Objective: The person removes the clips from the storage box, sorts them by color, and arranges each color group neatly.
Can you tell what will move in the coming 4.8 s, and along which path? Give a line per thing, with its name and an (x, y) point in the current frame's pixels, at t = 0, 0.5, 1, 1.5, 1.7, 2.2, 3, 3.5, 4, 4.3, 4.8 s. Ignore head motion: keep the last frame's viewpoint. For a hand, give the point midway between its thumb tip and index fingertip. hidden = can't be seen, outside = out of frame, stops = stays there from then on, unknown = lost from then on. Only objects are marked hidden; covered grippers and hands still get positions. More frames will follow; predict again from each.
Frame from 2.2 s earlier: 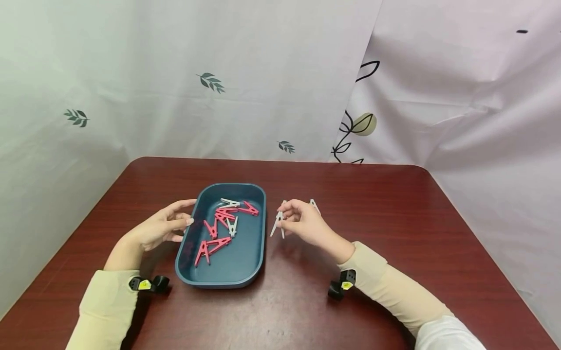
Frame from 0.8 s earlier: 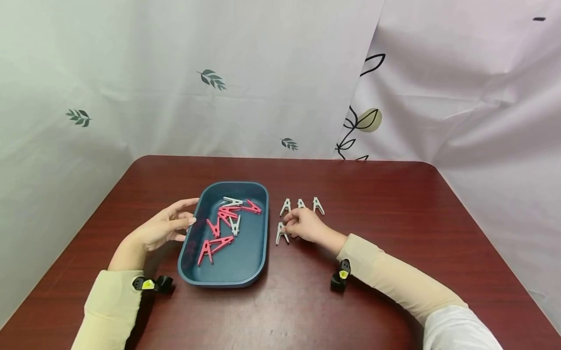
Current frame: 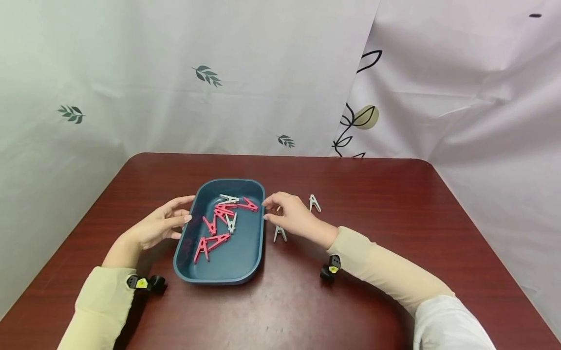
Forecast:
white clothespin: (231, 223) (231, 223) (231, 223) (231, 223) (231, 223) (226, 228) (225, 219) (240, 209) (256, 205) (268, 207) (286, 218)
right hand: (259, 214) (232, 218) (225, 225) (220, 229) (222, 229) (216, 231) (216, 221) (231, 203) (250, 201) (263, 202) (278, 212)

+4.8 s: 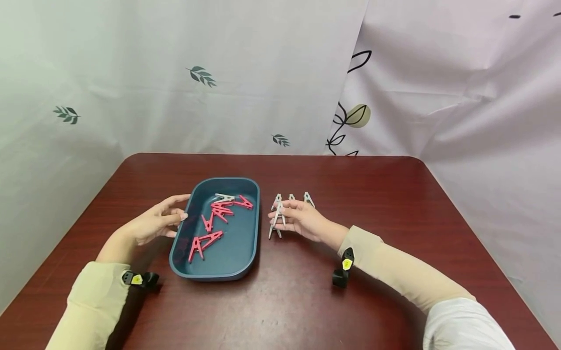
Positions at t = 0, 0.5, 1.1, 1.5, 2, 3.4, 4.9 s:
white clothespin: (280, 214) (290, 214) (296, 225) (295, 226) stops
right hand: (272, 209) (285, 210) (289, 221) (290, 221) (290, 220) (256, 193) (217, 194)

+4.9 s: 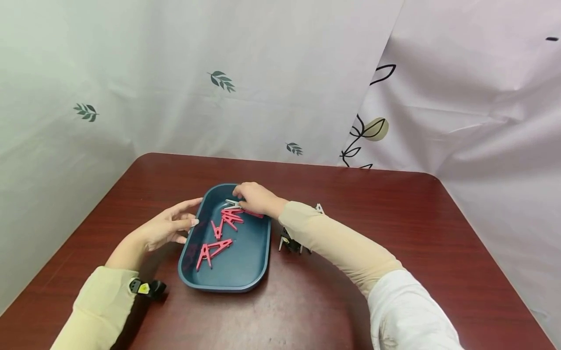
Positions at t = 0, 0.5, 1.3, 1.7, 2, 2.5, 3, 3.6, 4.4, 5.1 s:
white clothespin: (234, 204) (232, 204) (230, 205) (233, 203) (235, 202) (238, 206) (244, 209) (254, 203) (271, 207) (293, 211)
right hand: (229, 200) (228, 203) (228, 207) (229, 202) (230, 202) (234, 205) (238, 206) (248, 203) (265, 199) (290, 204)

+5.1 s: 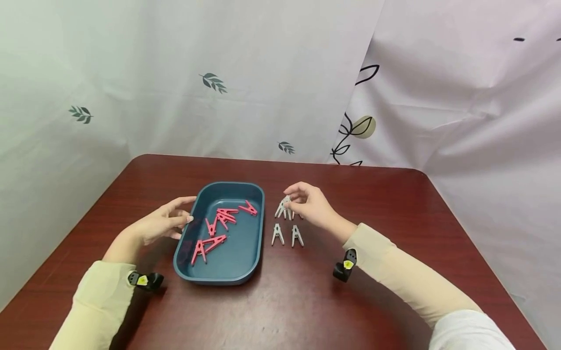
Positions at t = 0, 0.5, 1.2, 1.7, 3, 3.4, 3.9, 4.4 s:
white clothespin: (284, 206) (301, 210) (312, 223) (317, 231) stops
right hand: (281, 200) (297, 205) (309, 218) (313, 225) (299, 214) (272, 219) (240, 232) (219, 238)

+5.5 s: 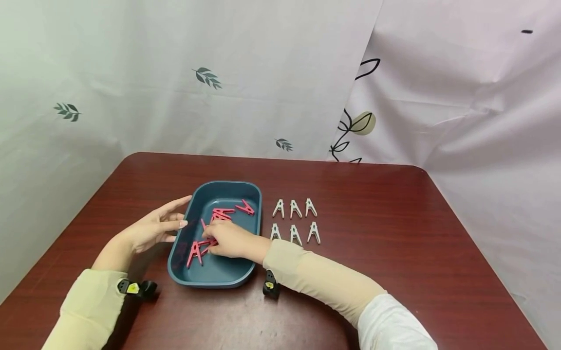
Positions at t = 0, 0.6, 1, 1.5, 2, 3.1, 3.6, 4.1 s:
red clothespin: (209, 244) (212, 245) (211, 247) (213, 247) (221, 240) (258, 220) (274, 209) (301, 193)
right hand: (198, 248) (213, 247) (212, 250) (205, 252) (211, 242) (251, 214) (269, 203) (296, 188)

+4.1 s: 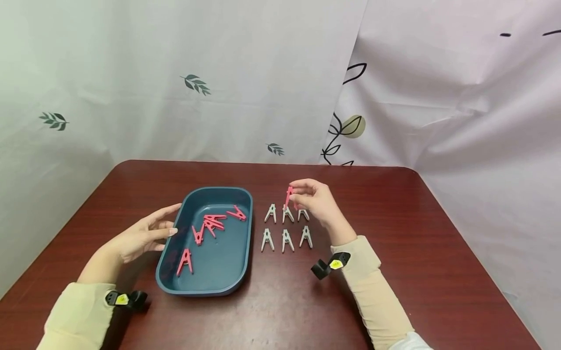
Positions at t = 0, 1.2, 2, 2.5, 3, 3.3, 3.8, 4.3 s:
red clothespin: (291, 196) (319, 208) stops
right hand: (287, 192) (315, 203) (315, 198) (299, 188) (263, 193) (244, 200) (223, 207) (222, 214)

